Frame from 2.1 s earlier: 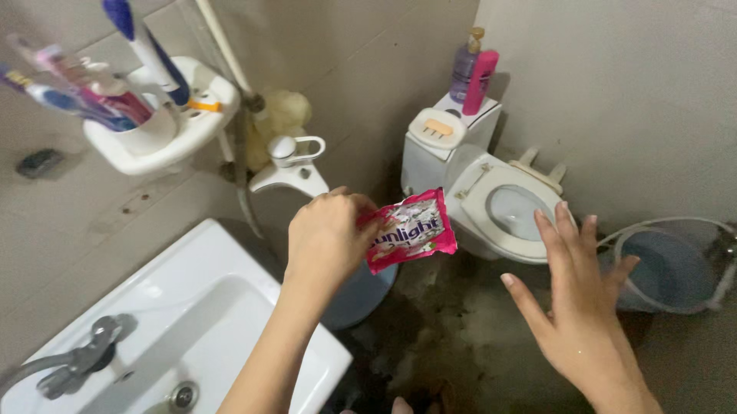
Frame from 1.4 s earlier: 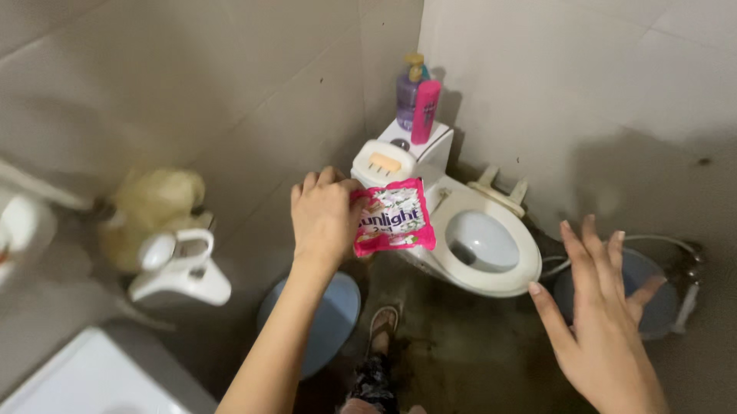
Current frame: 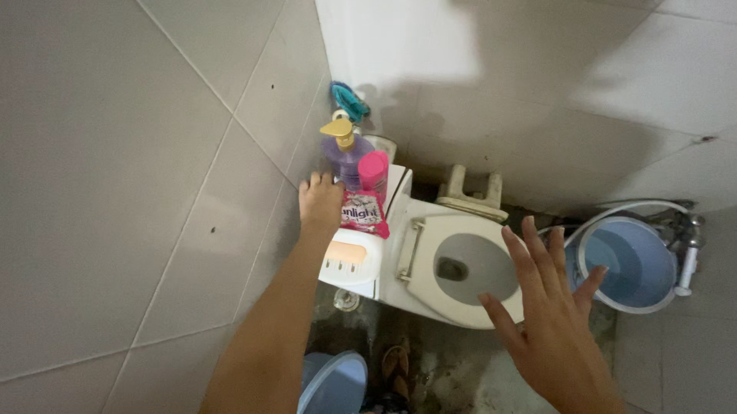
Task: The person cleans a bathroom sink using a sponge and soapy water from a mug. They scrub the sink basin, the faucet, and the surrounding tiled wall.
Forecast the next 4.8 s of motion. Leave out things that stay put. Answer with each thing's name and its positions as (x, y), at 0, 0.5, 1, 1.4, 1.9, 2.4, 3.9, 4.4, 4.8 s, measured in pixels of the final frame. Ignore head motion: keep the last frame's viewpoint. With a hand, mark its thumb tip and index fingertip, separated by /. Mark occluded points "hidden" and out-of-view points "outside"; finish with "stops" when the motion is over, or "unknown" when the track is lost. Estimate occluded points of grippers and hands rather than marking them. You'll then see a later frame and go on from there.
pink Sunlight detergent packet: (362, 213) (285, 194) stops
small pink and white tube: hidden hidden hidden hidden outside outside outside outside (257, 339)
left hand: (336, 198)/(337, 189) (328, 219)/(296, 178) (224, 374)/(154, 345) outside outside outside outside outside (237, 358)/(236, 346)
right hand: (487, 295)/(506, 231) (459, 289)/(480, 219) (332, 378)/(308, 297) outside outside outside outside outside (374, 412)/(363, 335)

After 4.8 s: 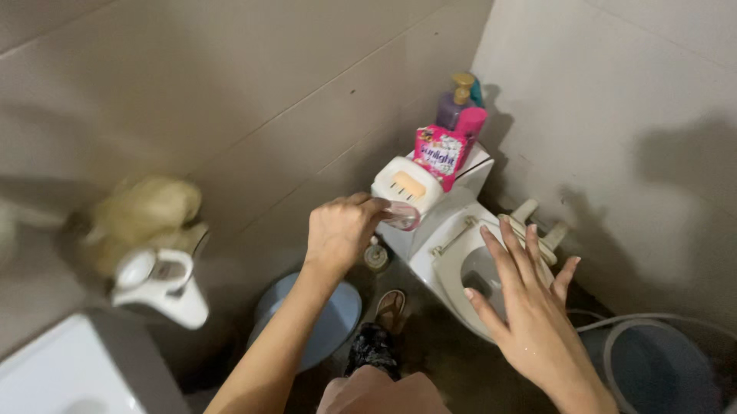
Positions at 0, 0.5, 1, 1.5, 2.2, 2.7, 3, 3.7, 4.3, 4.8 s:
small pink and white tube: (395, 214) (439, 206) (453, 185) (471, 192) (474, 185) (424, 133) (424, 133) hidden hidden hidden
left hand: (379, 216)/(381, 209) (434, 198)/(438, 196) (448, 178)/(448, 174) (469, 187)/(470, 187) (477, 185)/(480, 179) (428, 150)/(419, 129) (341, 176)/(325, 147) (142, 380)/(101, 367) outside outside
right hand: (470, 292)/(492, 230) (524, 266)/(560, 218) (528, 254)/(554, 213) (527, 256)/(551, 216) (527, 249)/(547, 209) (487, 213)/(498, 166) (438, 215)/(441, 165) (263, 320)/(231, 269) outside outside

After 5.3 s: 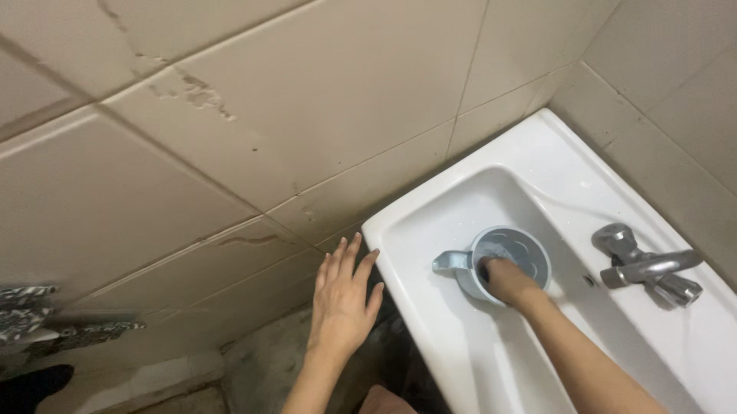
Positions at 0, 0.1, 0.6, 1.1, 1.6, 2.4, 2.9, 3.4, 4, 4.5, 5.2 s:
light blue plastic mug: (504, 265) (504, 265) (504, 265) (504, 265) (504, 265) (543, 347) (559, 358) (565, 370) (563, 379) (566, 384) (559, 387)
dark green scouring sponge: (484, 269) (480, 261) (501, 272) (554, 383) outside (516, 326) (510, 335) (508, 355) (513, 359) (590, 362) (533, 352)
left hand: (379, 284)/(371, 250) (382, 283)/(375, 250) (418, 277)/(418, 252) (415, 317)/(422, 301) (424, 352)/(432, 317) (528, 342)/(523, 315) (546, 352)/(540, 324) (551, 351)/(547, 328) (550, 356)/(553, 334) (552, 365)/(552, 337) (548, 368)/(551, 339)
right hand: (488, 276)/(479, 272) (484, 273)/(477, 266) (520, 274)/(521, 279) (563, 392)/(561, 395) outside (539, 349)/(538, 350) (525, 352)/(524, 344) (526, 365)/(525, 364) (532, 379)/(541, 377) (628, 385)/(629, 381) (564, 374)/(569, 365)

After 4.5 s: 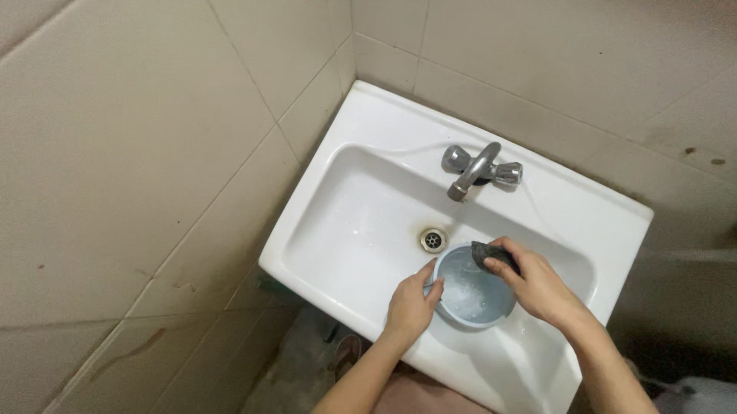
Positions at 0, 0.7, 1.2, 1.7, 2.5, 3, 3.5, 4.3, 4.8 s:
light blue plastic mug: (473, 285) (469, 291) (473, 291) (473, 290) (473, 288) (470, 287) (470, 289) (466, 285) (430, 244)
dark green scouring sponge: (489, 256) (450, 277) (446, 293) (449, 290) (448, 283) (445, 284) (444, 285) (461, 270) (501, 293)
left hand: (442, 281)/(435, 259) (440, 285)/(435, 261) (440, 290)/(434, 262) (444, 291)/(435, 260) (442, 292)/(433, 260) (440, 288)/(433, 257) (440, 293)/(431, 262) (440, 291)/(429, 261) (411, 257)/(392, 237)
right hand: (489, 261)/(492, 257) (456, 281)/(457, 272) (451, 296)/(451, 296) (451, 296)/(446, 283) (452, 287)/(451, 278) (443, 291)/(447, 284) (445, 290)/(443, 280) (468, 272)/(466, 267) (501, 295)/(499, 289)

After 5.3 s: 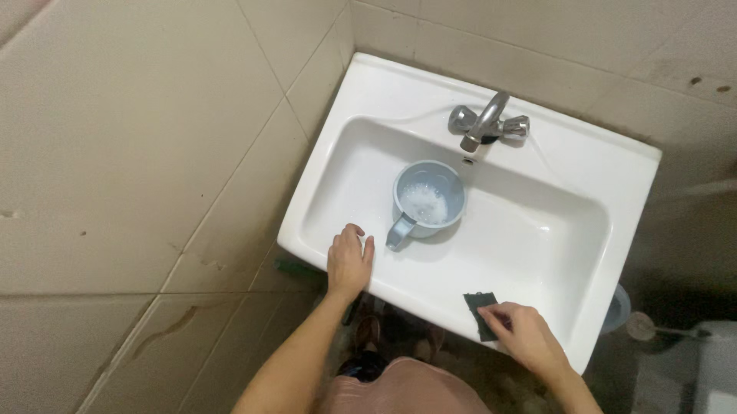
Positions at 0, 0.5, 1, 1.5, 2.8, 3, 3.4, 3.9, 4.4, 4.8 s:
dark green scouring sponge: (483, 314) (470, 290) (463, 304) (428, 273) (387, 276) (451, 305) (443, 294) (459, 316) (407, 280) (463, 318)
left hand: (371, 239)/(363, 237) (371, 252)/(368, 250) (372, 258)/(369, 249) (371, 257)/(367, 251) (371, 255)/(372, 252) (370, 258)/(372, 254) (369, 258)/(372, 257) (369, 259)/(372, 259) stops
right hand: (487, 317)/(488, 316) (460, 311)/(465, 284) (462, 320)/(463, 299) (425, 286)/(427, 266) (388, 287)/(387, 265) (452, 315)/(450, 297) (446, 299)/(445, 290) (462, 320)/(457, 310) (410, 290)/(410, 277) (464, 322)/(464, 308)

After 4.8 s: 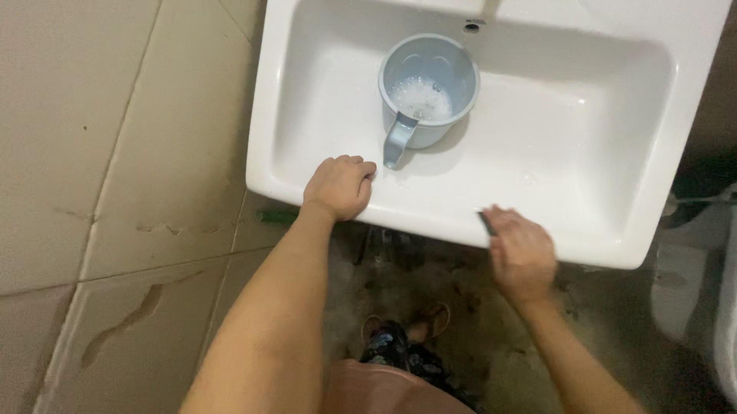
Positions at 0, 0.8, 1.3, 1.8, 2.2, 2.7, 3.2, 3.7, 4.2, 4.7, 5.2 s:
dark green scouring sponge: (489, 223) (419, 218) (551, 201) (446, 172) (442, 216) (570, 227) (436, 196) (402, 217) (490, 239) (571, 249) (452, 233)
right hand: (492, 228)/(488, 212) (439, 232)/(423, 202) (550, 208)/(555, 182) (432, 175)/(451, 145) (436, 228)/(438, 192) (569, 232)/(566, 212) (437, 201)/(435, 183) (397, 229)/(387, 194) (509, 238)/(483, 215) (587, 250)/(567, 216) (454, 234)/(445, 201)

